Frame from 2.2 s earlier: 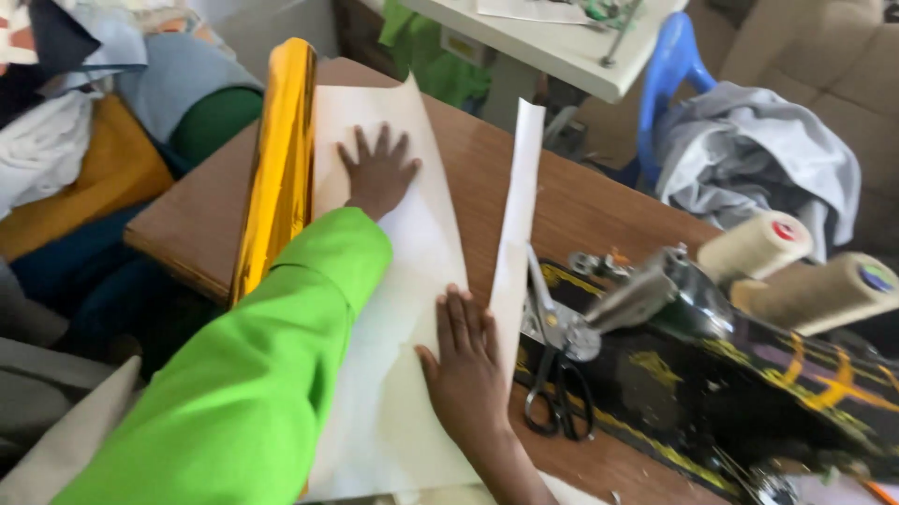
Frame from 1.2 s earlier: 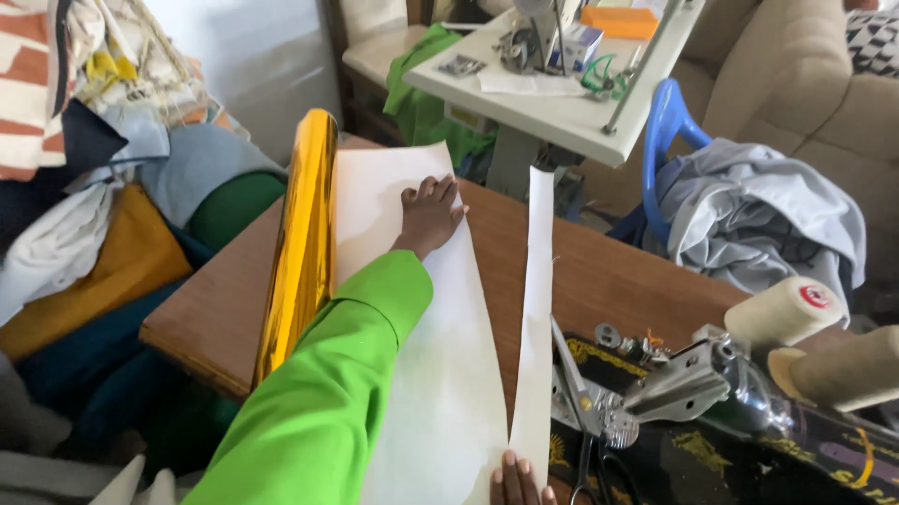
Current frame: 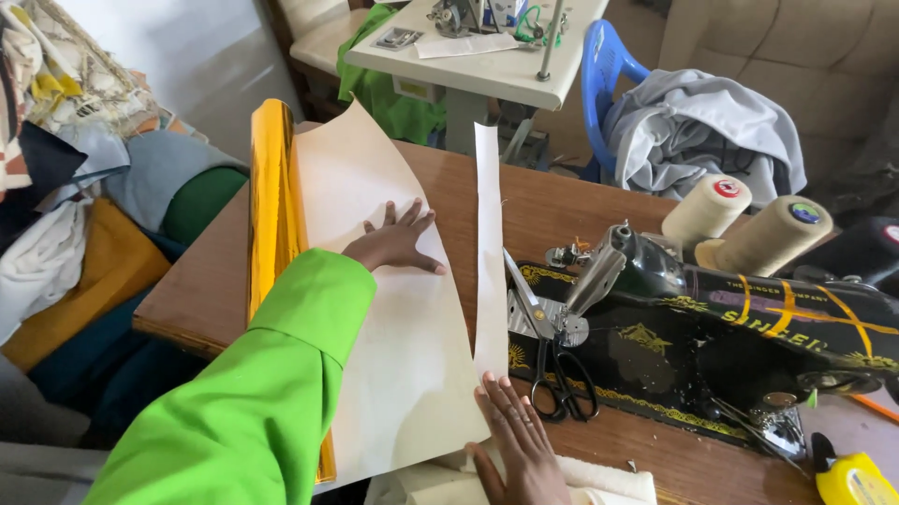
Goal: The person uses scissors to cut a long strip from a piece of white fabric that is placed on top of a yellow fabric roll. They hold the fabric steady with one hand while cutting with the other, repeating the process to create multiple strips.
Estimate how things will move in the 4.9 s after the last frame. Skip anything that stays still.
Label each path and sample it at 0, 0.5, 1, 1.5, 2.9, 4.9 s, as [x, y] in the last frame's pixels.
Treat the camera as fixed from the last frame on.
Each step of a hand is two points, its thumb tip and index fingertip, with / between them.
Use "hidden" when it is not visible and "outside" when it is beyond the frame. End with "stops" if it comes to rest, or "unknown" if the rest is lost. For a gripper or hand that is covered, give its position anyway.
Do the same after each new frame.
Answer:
gold foil roll with white-backed sheet: [358, 274] [355, 274] [346, 270] [344, 267] [341, 268] [335, 229]
long white-backed gold strip: [490, 274] [496, 301] [475, 294] [495, 315] [477, 262] [438, 258]
left hand: [446, 274]/[432, 210] [445, 273]/[431, 211] [444, 274]/[429, 211] [442, 275]/[429, 211] [443, 276]/[428, 210] [394, 160]/[369, 146]
right hand: [471, 444]/[481, 387] [476, 441]/[497, 408] [540, 382]/[514, 372] [516, 446]/[493, 411] [501, 363]/[484, 356] unknown

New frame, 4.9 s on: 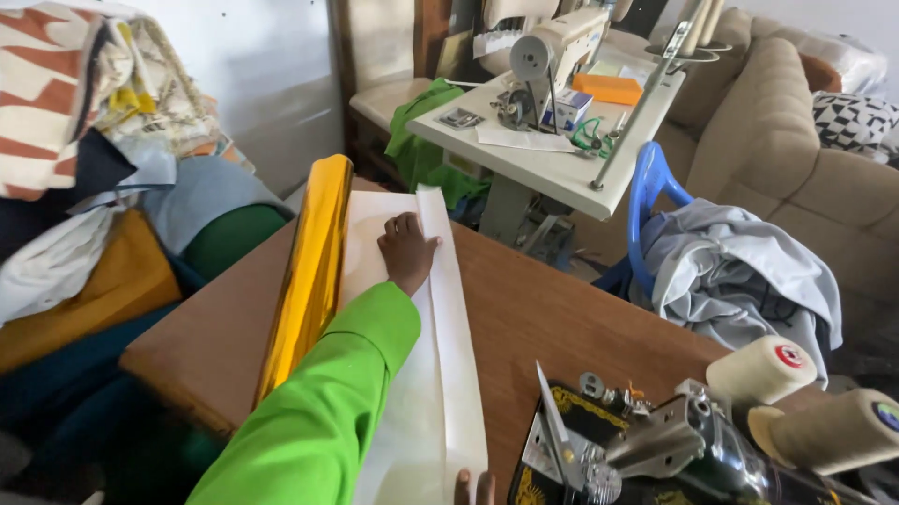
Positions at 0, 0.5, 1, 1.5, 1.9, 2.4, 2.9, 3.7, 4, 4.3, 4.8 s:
gold foil roll with white-backed sheet: [365, 309] [363, 310] [376, 316] [373, 379] stops
long white-backed gold strip: [455, 344] [457, 343] [463, 348] [465, 383] [465, 392] [463, 408] [463, 399] [465, 397] [465, 393] [468, 386] [468, 381]
left hand: [437, 238]/[415, 219] [450, 241]/[446, 218] [455, 272]/[449, 218] [455, 288]/[447, 224] [454, 292]/[446, 262] [457, 357]/[437, 304] [460, 372]/[461, 283] [461, 377]/[463, 283] [445, 364]/[456, 339] [466, 463]/[474, 353] [466, 487]/[482, 363]

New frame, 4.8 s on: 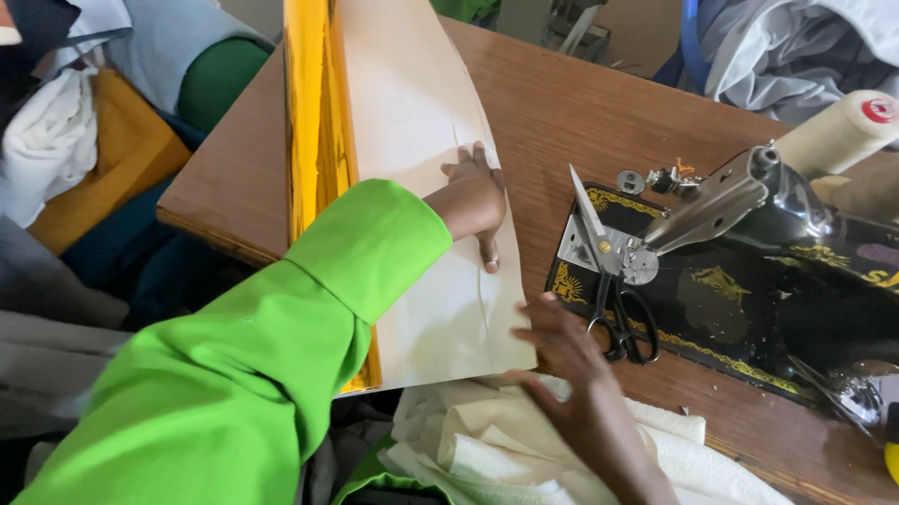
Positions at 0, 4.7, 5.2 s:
black-handled scissors: [610, 267] hidden [512, 420]

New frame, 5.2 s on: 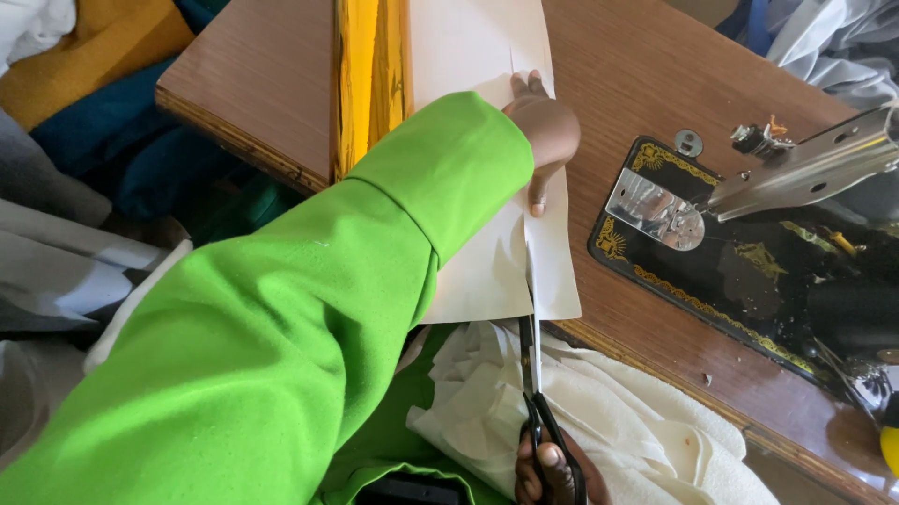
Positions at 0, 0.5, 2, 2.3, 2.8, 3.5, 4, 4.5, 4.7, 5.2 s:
gold foil roll with white-backed sheet: [435, 91] [437, 92] [438, 92] [436, 88] [439, 88] [430, 68] stops
long white-backed gold strip: [544, 126] [546, 129] [543, 114] [546, 113] [550, 116] [540, 109] [545, 104] [547, 105] [546, 104] [547, 111]
black-handled scissors: [534, 376] [534, 356] [537, 308] [539, 298] [544, 297] [540, 287] [541, 265] [551, 257] [548, 239] [544, 239]
left hand: [541, 219]/[569, 120] [543, 220]/[569, 115] [554, 200]/[549, 110] [553, 199]/[555, 103] [555, 188]/[550, 130] [508, 84]/[528, 110] [502, 87]/[523, 111] [502, 86]/[523, 108] [502, 83]/[523, 111] [512, 85]/[523, 111]
right hand: [547, 444]/[519, 451] [543, 426]/[520, 433] [549, 348]/[525, 371] [550, 334]/[527, 360] [550, 335]/[536, 356] [553, 321]/[532, 351] [556, 291]/[532, 333] [570, 274]/[542, 321] [562, 259]/[536, 306] [547, 260]/[537, 300]

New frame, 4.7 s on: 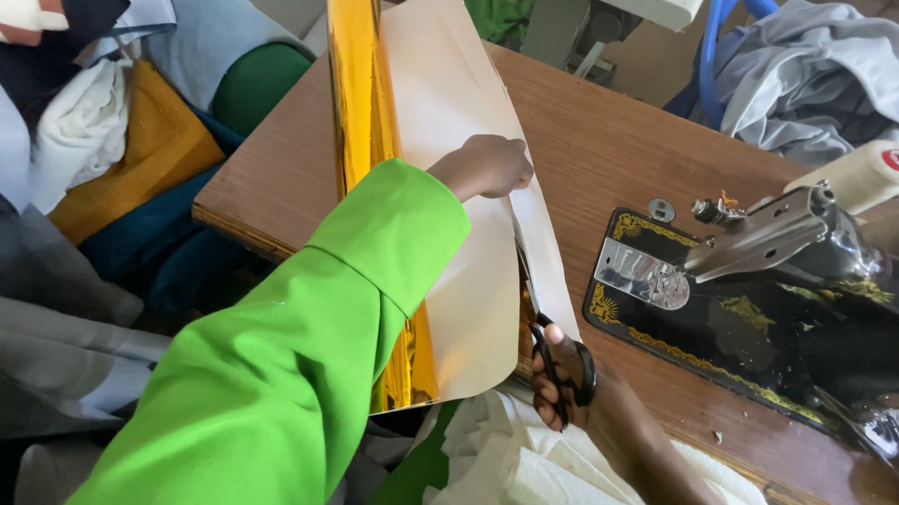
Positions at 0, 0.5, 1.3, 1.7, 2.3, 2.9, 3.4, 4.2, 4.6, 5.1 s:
gold foil roll with white-backed sheet: [419, 161] [420, 162] [425, 158] [432, 179] [433, 191] [435, 200] stops
black-handled scissors: [537, 309] [534, 309] [531, 271] [529, 268] [529, 272] [528, 270] [523, 266] [520, 228] [518, 203] [513, 175]
left hand: [486, 171]/[506, 192] [494, 173]/[507, 193] [501, 167]/[511, 192] [484, 144]/[524, 174] [505, 144]/[512, 156] [502, 149]/[504, 110] [501, 151]/[498, 110] [500, 135]/[500, 111] [463, 98]/[500, 112] [460, 94]/[500, 109]
right hand: [551, 327]/[533, 372] [539, 327]/[534, 365] [537, 287]/[528, 320] [535, 292]/[531, 328] [535, 290]/[530, 322] [536, 287]/[528, 321] [527, 287]/[521, 322] [522, 244]/[518, 279] [518, 218]/[517, 253] [514, 189]/[516, 224]

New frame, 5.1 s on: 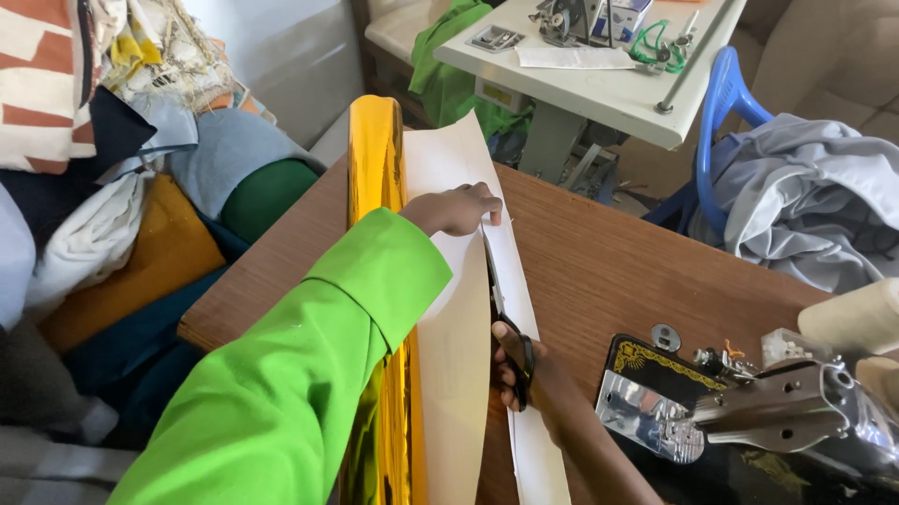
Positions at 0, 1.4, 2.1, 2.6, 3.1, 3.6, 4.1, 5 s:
gold foil roll with white-backed sheet: [419, 316] [426, 305] [426, 307] [423, 312] [424, 295] [425, 284] [425, 286] [431, 302]
long white-backed gold strip: [514, 302] [511, 285] [513, 281] [512, 274] [510, 265] [502, 268] stops
black-handled scissors: [497, 309] [495, 301] [491, 286] [486, 258] [484, 239] [479, 231] [478, 226] [479, 222]
left hand: [451, 215]/[492, 228] [478, 193]/[487, 192] [465, 180]/[494, 181] [455, 175]/[491, 180] [473, 162]/[491, 177] [477, 163]/[492, 176] [476, 170]/[490, 178] [481, 175]/[491, 182]
right hand: [497, 324]/[500, 360] [491, 313]/[496, 350] [488, 297]/[493, 334] [483, 265]/[489, 297] [473, 244]/[481, 277] [465, 231]/[471, 266] [462, 224]/[468, 260] [465, 215]/[471, 250]

